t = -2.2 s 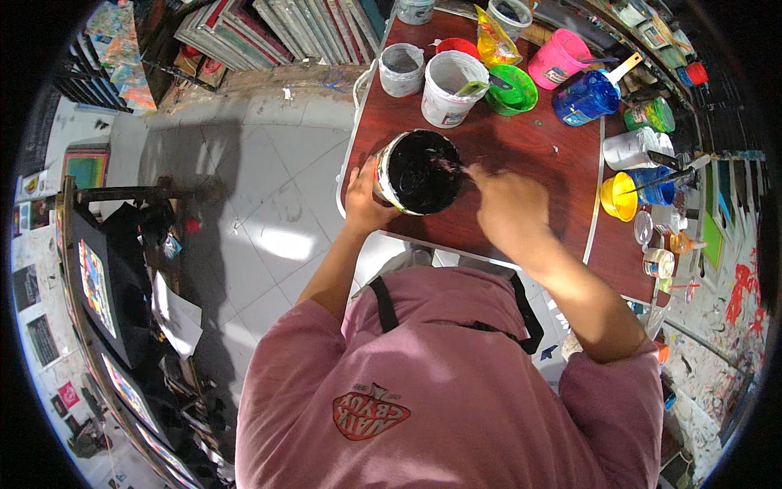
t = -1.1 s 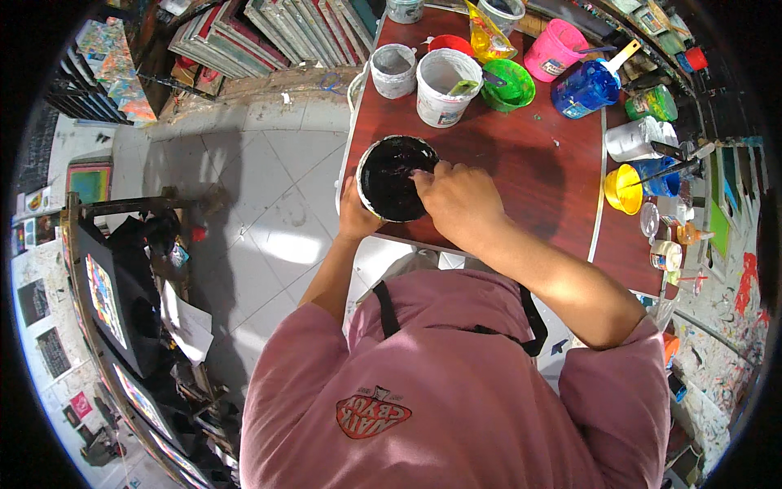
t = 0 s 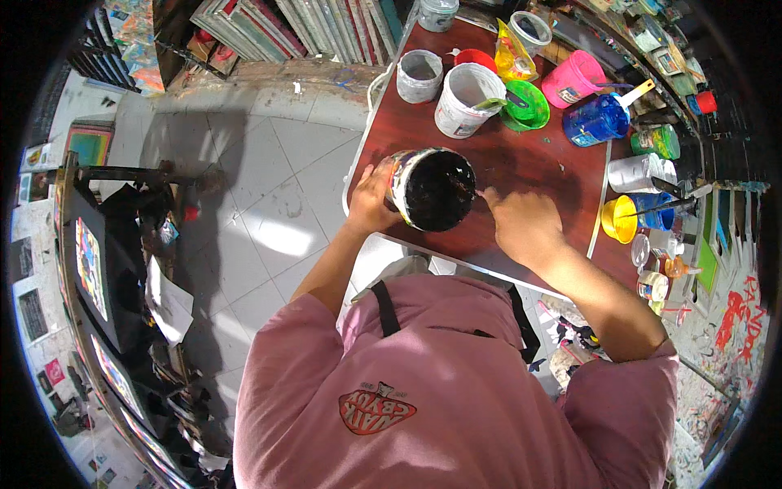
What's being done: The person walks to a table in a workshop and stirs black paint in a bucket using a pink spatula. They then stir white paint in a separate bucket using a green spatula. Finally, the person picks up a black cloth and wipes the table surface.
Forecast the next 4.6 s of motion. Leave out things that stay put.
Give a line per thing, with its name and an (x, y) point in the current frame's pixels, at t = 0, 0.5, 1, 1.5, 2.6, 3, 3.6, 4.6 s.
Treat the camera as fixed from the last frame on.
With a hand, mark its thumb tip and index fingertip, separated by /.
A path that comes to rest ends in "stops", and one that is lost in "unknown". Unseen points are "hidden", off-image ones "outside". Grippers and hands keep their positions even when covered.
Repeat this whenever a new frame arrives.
black paint bucket: (430, 188) (430, 186) (421, 176) (413, 176) (447, 186) (555, 202) (600, 171) (588, 174)
pink spatula: (467, 187) (460, 213) (474, 209) (475, 199) (522, 221) (635, 233) (626, 205) (626, 211)
left hand: (410, 210)/(394, 162) (412, 210)/(391, 164) (411, 208)/(385, 161) (414, 207)/(384, 159) (430, 220)/(405, 170) (503, 235)/(496, 182) (567, 207)/(551, 162) (479, 129)/(437, 96)
right hand: (503, 213)/(493, 200) (490, 216)/(477, 217) (540, 239)/(535, 222) (566, 244)/(563, 219) (517, 212)/(517, 177) (577, 253)/(586, 225) (606, 245)/(641, 240) (576, 268)/(605, 249)

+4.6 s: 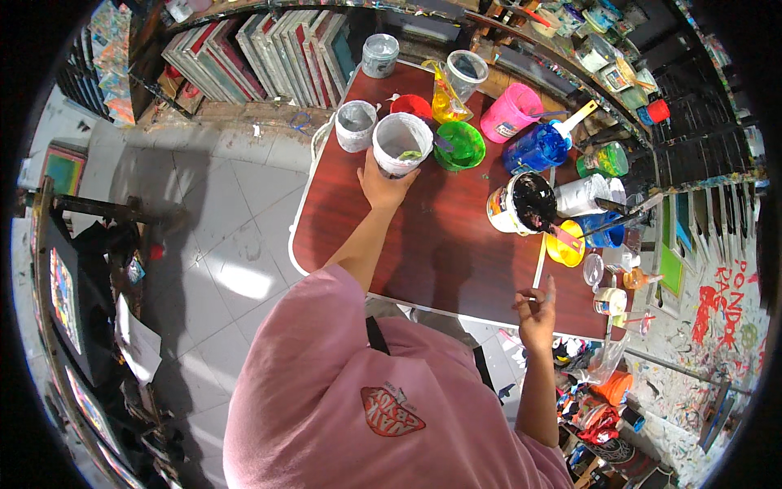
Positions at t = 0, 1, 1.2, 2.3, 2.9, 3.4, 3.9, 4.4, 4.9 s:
white paint bucket: (401, 144) (369, 220) (360, 213) (339, 194) (340, 185) (365, 192) (369, 183) (348, 171) (345, 162)
green spatula: (409, 155) (375, 261) (357, 274) (367, 274) (361, 263) (354, 284) (395, 274) (424, 271) (457, 216)
left hand: (416, 173)/(376, 143) (370, 234)/(333, 188) (360, 224)/(323, 179) (339, 192)/(309, 158) (357, 195)/(300, 153) (371, 208)/(327, 152) (365, 198)/(331, 149) (351, 192)/(317, 147) (356, 192)/(319, 142)
right hand: (518, 298)/(548, 276) (422, 262)/(421, 246) (442, 274)/(426, 247) (457, 267)/(452, 245) (449, 269)/(439, 249) (457, 314)/(431, 274) (494, 330)/(465, 294) (533, 340)/(501, 306) (554, 261)/(546, 235)

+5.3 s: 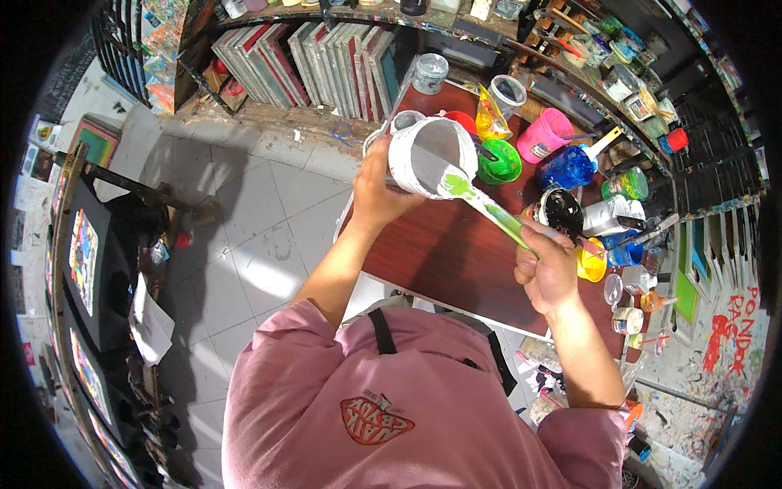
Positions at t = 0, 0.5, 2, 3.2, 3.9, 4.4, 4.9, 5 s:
white paint bucket: (431, 158) (393, 141) (436, 174) (417, 194) (414, 204) (413, 205) stops
green spatula: (470, 196) (483, 211) (483, 199) (535, 173) (540, 191) (538, 193) (534, 194) (531, 192)
left hand: (426, 188)/(392, 135) (392, 168)/(359, 126) (426, 192)/(398, 133) (397, 204)/(411, 183) (396, 213)/(411, 194) (401, 216)/(411, 198) stops
right hand: (526, 227)/(512, 218) (550, 248)/(539, 240) (537, 225)/(525, 205) (608, 220)/(599, 204) (609, 234)/(602, 219) (609, 236)/(602, 220) (602, 231)/(594, 218) (600, 232)/(592, 218)

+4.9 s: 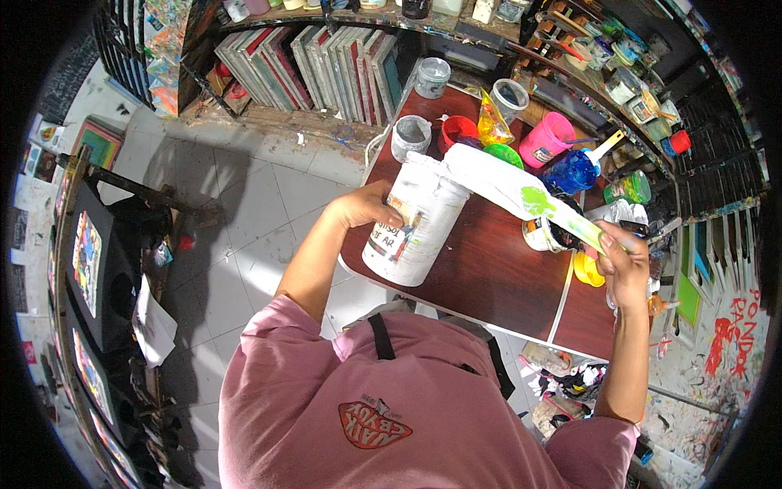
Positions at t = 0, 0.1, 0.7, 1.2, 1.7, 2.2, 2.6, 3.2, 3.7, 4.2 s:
white paint bucket: (417, 220) (415, 216) (411, 195) (418, 198) (420, 162) (454, 188) (472, 219) (515, 254) (517, 198) (522, 201)
green spatula: (535, 200) (533, 198) (531, 193) (517, 195) (515, 197) (478, 208) (494, 226) (525, 229) (519, 175) (527, 170)
left hand: (400, 225)/(414, 206) (405, 227)/(414, 206) (405, 200)/(410, 196) (418, 199)/(417, 196) (415, 201)/(395, 144) (436, 204)/(421, 150) (463, 256)/(454, 213) (509, 279)/(494, 249) (517, 219)/(490, 192) (472, 226)/(444, 202)
right hand: (604, 237)/(596, 224) (601, 238)/(594, 224) (597, 240)/(586, 227) (578, 241)/(571, 227) (600, 251)/(597, 224) (495, 239)/(479, 205) (579, 277)/(590, 261) (616, 351)/(621, 345) (618, 336)/(622, 329) (591, 343)/(596, 334)

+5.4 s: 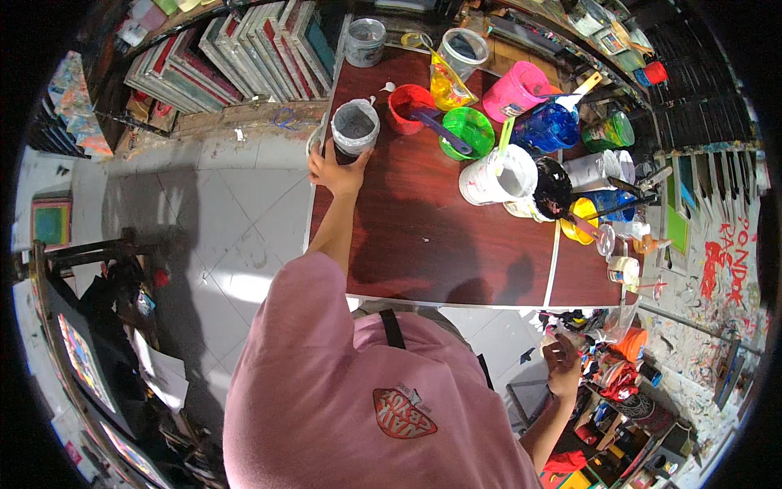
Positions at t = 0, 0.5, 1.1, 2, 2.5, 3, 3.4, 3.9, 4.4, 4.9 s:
small gray paint container: (354, 128) (398, 173) (433, 163) (454, 171) stops
long metal palette knife: (624, 295) (624, 295) (624, 295) (624, 295) (617, 284) (618, 276) (630, 286) (632, 299) (644, 311) (653, 322)
left hand: (371, 152)/(333, 139) (400, 197)/(369, 172) (433, 187)/(399, 158) (511, 260)/(516, 247) (572, 281)/(577, 265) (565, 286)/(567, 271) (572, 285)/(573, 270) (588, 286)/(590, 272) (593, 288)/(592, 268) (594, 289)/(591, 262)
right hand: (546, 351)/(556, 336) (543, 352)/(554, 337) (543, 365)/(554, 353) (586, 339)/(586, 338) (608, 318)/(620, 312) (608, 311)/(610, 304) (622, 321)/(614, 320) (626, 336)/(631, 330) (641, 344)/(645, 337) (650, 350)/(647, 347)

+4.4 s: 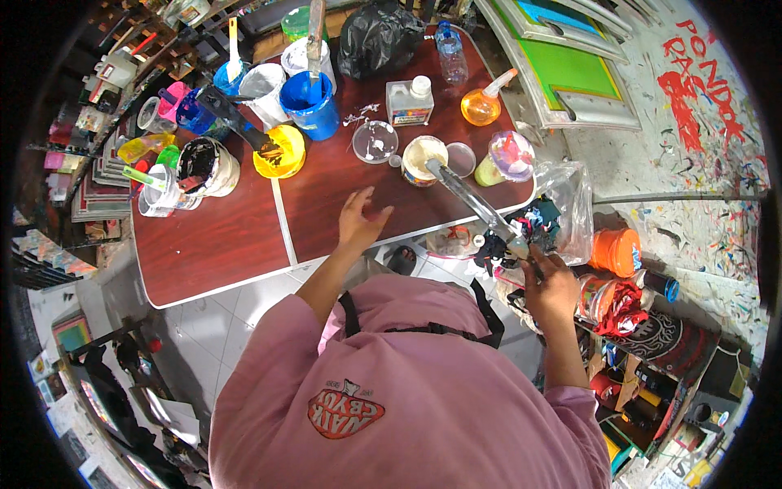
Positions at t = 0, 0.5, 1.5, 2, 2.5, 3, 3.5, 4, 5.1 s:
long metal palette knife: (477, 205) (513, 218) (490, 231) (491, 214) (506, 221) (489, 234) (490, 222) (493, 226) (486, 213)
left hand: (391, 211)/(373, 187) (419, 209)/(387, 179) (400, 205)/(373, 178) (390, 204)/(364, 179) (380, 204)/(353, 180) (370, 206)/(344, 181) (369, 205)/(346, 179) (367, 205)/(342, 183) (374, 203)/(346, 182)
right hand: (526, 266)/(534, 249) (553, 271)/(551, 266) (537, 273)/(527, 291) (543, 275)/(547, 261) (551, 288)/(560, 268) (516, 294)/(526, 280) (518, 284)/(530, 269) (521, 286)/(533, 270) (544, 259)/(540, 252)

